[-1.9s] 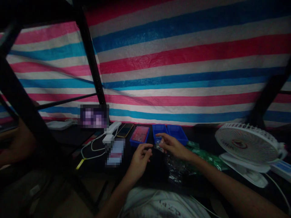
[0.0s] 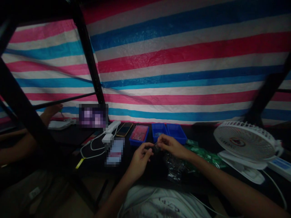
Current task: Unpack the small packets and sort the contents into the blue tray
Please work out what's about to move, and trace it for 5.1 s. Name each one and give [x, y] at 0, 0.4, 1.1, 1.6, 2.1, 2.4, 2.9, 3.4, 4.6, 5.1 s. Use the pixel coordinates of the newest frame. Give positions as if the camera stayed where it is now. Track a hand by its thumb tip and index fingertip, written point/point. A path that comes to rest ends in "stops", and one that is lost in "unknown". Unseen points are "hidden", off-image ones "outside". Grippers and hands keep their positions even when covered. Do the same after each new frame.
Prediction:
small clear plastic packet: [156, 148] [156, 145] [157, 147] [158, 147] [158, 147] [158, 146] [158, 147] [157, 146] [156, 142] [158, 137]
right hand: [158, 145]/[159, 145] [158, 145]/[157, 141] [159, 146]/[159, 146] [159, 145]/[160, 144] [158, 145]/[160, 144] [158, 143]/[160, 143] [159, 144]/[160, 144] [159, 143]/[160, 145] [159, 141]/[159, 140] [162, 137]/[160, 136]

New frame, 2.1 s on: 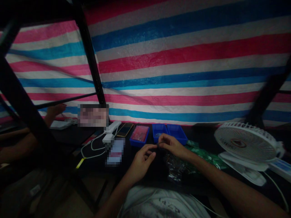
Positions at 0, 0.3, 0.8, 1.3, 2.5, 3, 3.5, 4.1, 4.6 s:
small clear plastic packet: [158, 147] [158, 147] [159, 147] [157, 146] [156, 142] [158, 138] [159, 135] hidden hidden
left hand: [156, 154]/[157, 147] [156, 154]/[158, 147] [156, 153]/[158, 147] [155, 151]/[157, 146] [151, 148]/[152, 150] [153, 150]/[154, 148] stops
right hand: [159, 145]/[160, 144] [159, 143]/[160, 144] [159, 144]/[160, 144] [159, 143]/[160, 145] [159, 141]/[159, 140] [162, 137]/[160, 137] [166, 133]/[163, 128] [159, 153]/[157, 148] [162, 148]/[157, 148]

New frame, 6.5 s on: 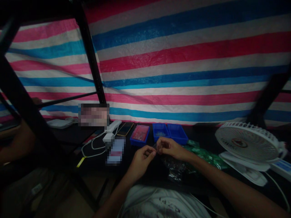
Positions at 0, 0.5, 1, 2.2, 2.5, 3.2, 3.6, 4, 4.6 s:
right hand: [159, 152]/[159, 149] [157, 154]/[159, 152] [157, 154]/[158, 152] [157, 151]/[158, 152] [158, 151]/[161, 153] [157, 152]/[158, 152] [157, 150]/[160, 155] [157, 151]/[156, 155] [157, 150]/[158, 152]

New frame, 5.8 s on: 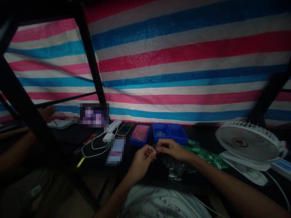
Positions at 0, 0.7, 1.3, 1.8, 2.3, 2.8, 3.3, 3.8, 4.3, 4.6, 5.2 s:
small clear plastic packet: [156, 148] [155, 147] [155, 147] [156, 149] [157, 146] [161, 133] hidden hidden hidden hidden hidden
small clear plastic packet: [175, 175] [175, 175] [175, 175] [175, 175] [175, 175] [175, 175] [175, 175] [171, 175] [156, 152] stops
left hand: [156, 152]/[155, 154] [155, 150]/[155, 153] [154, 148]/[153, 148] [153, 148]/[153, 146] [154, 149]/[154, 146] [153, 148]/[153, 146] [166, 167]/[169, 159] [172, 185]/[170, 177] [154, 149]/[154, 151] stops
right hand: [157, 150]/[159, 152] [157, 148]/[158, 151] [159, 142]/[155, 144] [158, 148]/[157, 144] [159, 142]/[157, 145] [167, 131]/[163, 130] [167, 131]/[164, 128] [166, 132]/[164, 131] [160, 139]/[159, 138] [157, 148]/[156, 147] [157, 147]/[159, 147]

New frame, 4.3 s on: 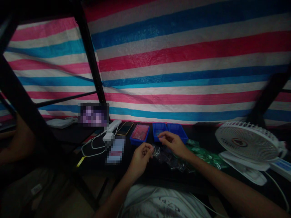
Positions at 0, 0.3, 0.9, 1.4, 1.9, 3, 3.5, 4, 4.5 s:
right hand: [160, 139]/[158, 138] [156, 148]/[156, 147] [157, 146]/[159, 147] [156, 149]/[158, 150] [156, 150]/[159, 150] [155, 151]/[158, 152] [155, 149]/[158, 150] [155, 149]/[159, 149] [156, 147]/[158, 147]

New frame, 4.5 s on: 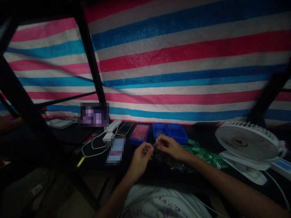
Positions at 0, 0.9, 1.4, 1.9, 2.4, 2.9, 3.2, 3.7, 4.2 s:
small clear plastic packet: [155, 147] [155, 147] [155, 146] [155, 147] [154, 143] [154, 142] [156, 140] [160, 133] hidden
left hand: [154, 148]/[153, 151] [153, 146]/[152, 147] [153, 147]/[152, 145] [154, 149]/[153, 146] [152, 147]/[154, 145] [153, 148]/[155, 144] [153, 149]/[154, 142] [158, 155]/[160, 150] [158, 160]/[159, 151]
right hand: [156, 147]/[158, 146] [157, 144]/[156, 144] [158, 143]/[156, 144] [156, 146]/[157, 146] [158, 142]/[156, 143] [159, 141]/[159, 140] [159, 140]/[161, 139] [165, 131]/[163, 128] [163, 132]/[163, 132]

